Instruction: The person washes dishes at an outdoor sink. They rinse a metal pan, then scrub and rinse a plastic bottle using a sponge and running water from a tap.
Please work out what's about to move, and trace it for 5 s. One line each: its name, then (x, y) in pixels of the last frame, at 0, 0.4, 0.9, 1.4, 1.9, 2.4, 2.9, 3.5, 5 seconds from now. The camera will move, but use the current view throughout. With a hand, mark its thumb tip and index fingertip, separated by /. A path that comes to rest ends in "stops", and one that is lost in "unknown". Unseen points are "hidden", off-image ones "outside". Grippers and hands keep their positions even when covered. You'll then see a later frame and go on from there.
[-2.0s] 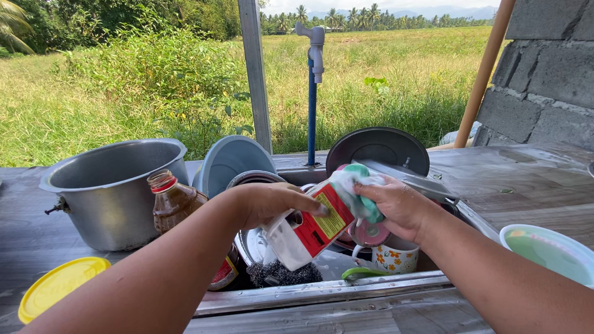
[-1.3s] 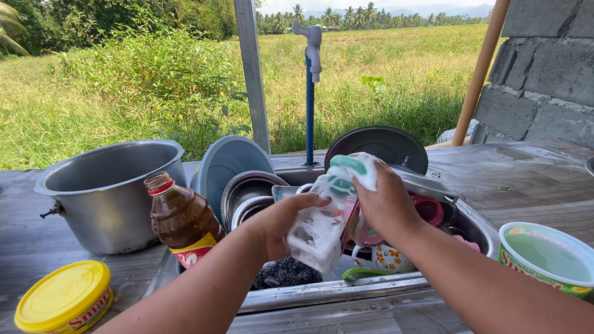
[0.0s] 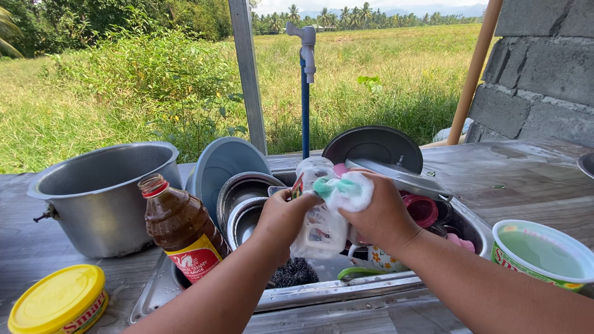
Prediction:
clear jar with red label: (318, 209) (311, 199) (331, 214) (323, 214) (323, 213) (307, 197) (307, 191) (299, 189) (416, 198)
round green sponge: (342, 190) (322, 217) (354, 167) (358, 168) (347, 175) (338, 207) (345, 212) (342, 183) (442, 150)
left hand: (324, 199)/(318, 195) (302, 176)/(331, 182) (321, 181)/(327, 198) (300, 184)/(335, 190) (310, 177)/(336, 175) (293, 180)/(315, 168) (287, 175)/(313, 165) (282, 169)/(302, 172) (443, 200)/(409, 158)
right hand: (341, 203)/(345, 183) (322, 231)/(314, 200) (351, 179)/(356, 158) (346, 178)/(349, 168) (349, 188)/(349, 174) (337, 224)/(335, 193) (334, 227)/(330, 204) (342, 207)/(341, 177) (427, 166)/(423, 162)

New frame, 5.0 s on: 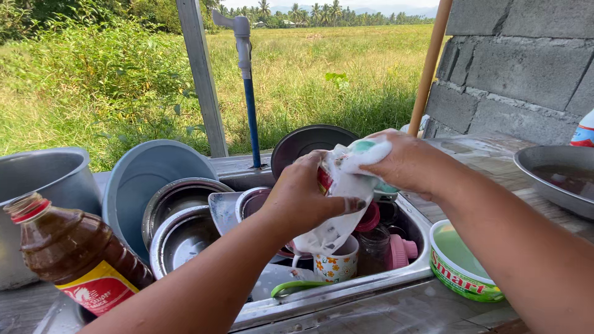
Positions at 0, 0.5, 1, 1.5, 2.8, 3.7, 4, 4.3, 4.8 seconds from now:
clear jar with red label: (334, 204) (511, 176) (554, 195) outside hidden hidden hidden hidden hidden
round green sponge: (366, 151) (507, 134) (556, 141) (481, 223) (300, 212) (290, 174) (273, 163) (258, 188) (303, 149)
tall translucent plastic bottle: (283, 280) hidden hidden hidden (287, 276) (242, 208) (269, 227) (263, 232) (268, 226)
left hand: (358, 206)/(333, 161) (474, 214)/(431, 174) (519, 228)/(481, 235) (447, 210)/(448, 210) (255, 298)/(249, 247) (235, 226)/(238, 221) (260, 260)/(257, 230) (263, 256)/(258, 222) (252, 238)/(267, 226)
right hand: (350, 169)/(349, 164) (500, 149)/(513, 138) (540, 150)/(561, 149) (496, 229)/(491, 222) (307, 199)/(299, 199) (291, 187)/(278, 171) (253, 172)/(261, 160) (251, 199)/(252, 176) (296, 152)/(292, 149)

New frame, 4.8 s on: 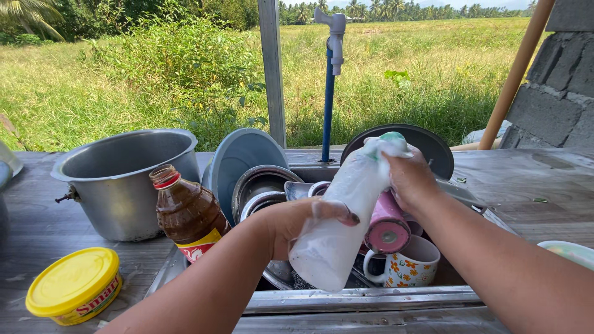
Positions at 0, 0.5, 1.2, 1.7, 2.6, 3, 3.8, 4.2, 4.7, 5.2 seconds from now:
round green sponge: (387, 147) (376, 152) (373, 148) (333, 173) (349, 154) (370, 150) (372, 191) (365, 192) (355, 184) (365, 189)
tall translucent plastic bottle: (343, 218) (327, 228) (344, 230) (324, 217) (334, 203) (352, 197) (320, 188) (314, 184) (315, 184) (310, 182)
left hand: (351, 225)/(352, 217) (354, 225)/(349, 208) (362, 218)/(362, 208) (326, 165)/(349, 178) (319, 162)/(350, 175) (342, 160)/(351, 164) (301, 160)/(333, 162) (302, 160)/(331, 164) (303, 156)/(325, 158) (300, 152)/(321, 162)
right hand: (380, 149)/(374, 146) (361, 143)/(354, 145) (355, 154)/(351, 152) (327, 186)/(315, 170) (345, 165)/(337, 153) (365, 153)/(349, 157) (348, 199)/(353, 178) (345, 193)/(341, 170) (344, 192)/(344, 169) (349, 192)/(351, 173)

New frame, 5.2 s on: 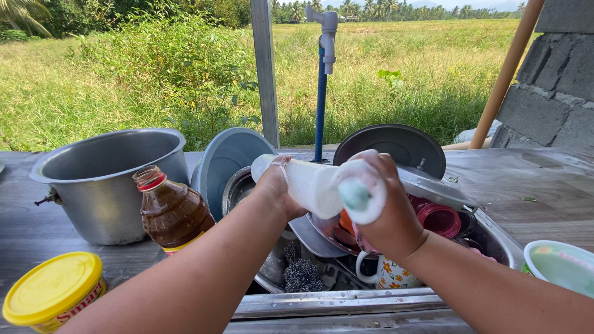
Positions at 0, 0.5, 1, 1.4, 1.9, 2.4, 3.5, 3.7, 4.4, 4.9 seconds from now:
round green sponge: (356, 192) (360, 161) (324, 200) (333, 222) (334, 203) (324, 205) (356, 147) (350, 152) (342, 141) (337, 172)
tall translucent plastic bottle: (302, 184) (331, 182) (314, 183) (301, 181) (288, 179) (291, 182) (334, 200) (334, 212) (321, 218) (327, 216)
left hand: (291, 153)/(313, 163) (307, 145)/(335, 158) (311, 143)/(331, 162) (295, 147)/(317, 165) (267, 154)/(297, 156) (280, 155)/(303, 161) (312, 162)/(356, 179) (318, 157)/(331, 176) (303, 143)/(334, 159) (313, 162)/(342, 180)
right hand: (340, 195)/(342, 176) (346, 150)/(327, 158) (314, 218)/(302, 198) (330, 239)/(326, 233) (336, 199)/(322, 190) (326, 223)/(323, 202) (346, 138)/(341, 145) (342, 144)/(339, 136) (334, 144)/(330, 138) (326, 177)/(323, 167)

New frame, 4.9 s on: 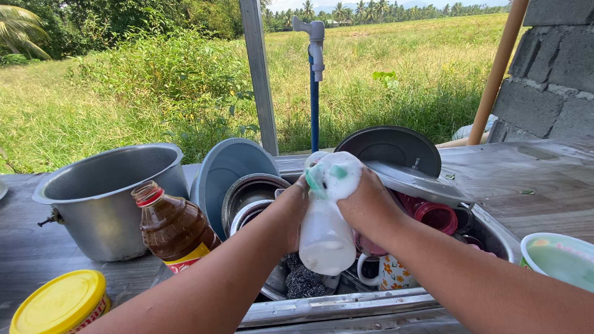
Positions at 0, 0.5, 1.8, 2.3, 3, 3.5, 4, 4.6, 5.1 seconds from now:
round green sponge: (330, 176) (340, 182) (358, 173) (366, 137) (380, 166) (355, 176) (321, 190) (319, 146) (318, 144)
tall translucent plastic bottle: (325, 221) (324, 215) (300, 189) (333, 219) (329, 193) (319, 191) (332, 183) (320, 152) (318, 146)
white plastic tap handle: (305, 26) (305, 26) (305, 26) (305, 26) (305, 26) (305, 26) (305, 26) (305, 26) (310, 14)
left hand: (308, 168)/(338, 184) (313, 171)/(341, 184) (288, 155)/(311, 168) (347, 193)/(346, 205) (317, 228)/(313, 173) (310, 223)/(310, 169) (320, 221)/(316, 165) (301, 73)/(278, 56) (317, 40)/(317, 33)
right hand: (320, 182)/(316, 172) (320, 197)/(322, 186) (342, 189)/(337, 164) (360, 137)/(358, 133) (384, 172)/(369, 165) (379, 170)/(372, 167) (386, 166)/(357, 173) (313, 119)/(311, 116) (309, 120)/(310, 114)

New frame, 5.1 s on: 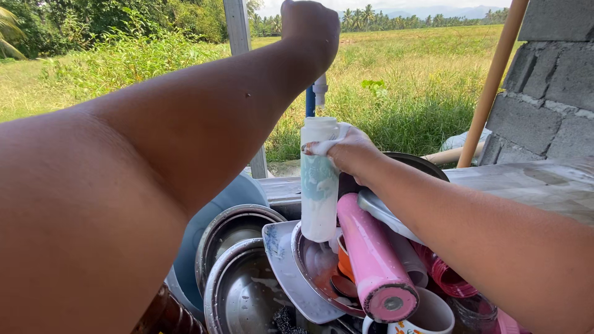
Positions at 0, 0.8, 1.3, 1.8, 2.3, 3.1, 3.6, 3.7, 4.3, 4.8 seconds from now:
round green sponge: (319, 177) (323, 199) (328, 206) (307, 197) (291, 256) (291, 212) (277, 239) (271, 236) (254, 238) (268, 251)
tall translucent plastic bottle: (319, 180) (323, 194) (338, 197) (333, 193) (319, 226) (334, 195) (309, 227) (299, 220) (280, 228) (298, 244)
white plastic tap handle: (311, 20) (312, 33) (298, 37) (298, 37) (298, 37) (298, 37) (298, 37) (298, 37) hidden hidden
left hand: (317, 51)/(317, 43) (321, 37)/(312, 36) (325, 86)/(307, 54) (275, 182)/(278, 191) (261, 237)/(286, 245) (244, 189)/(269, 202) (249, 205)/(270, 218) (244, 214)/(263, 222) (227, 219)/(249, 226) (250, 231)/(271, 233)
right hand: (308, 149)/(309, 140) (311, 164)/(308, 155) (361, 160)/(357, 155) (395, 172)/(375, 178) (367, 153)/(366, 149) (387, 193)/(377, 179) (360, 262)/(334, 221) (369, 253)/(345, 217) outside/(351, 305) outside

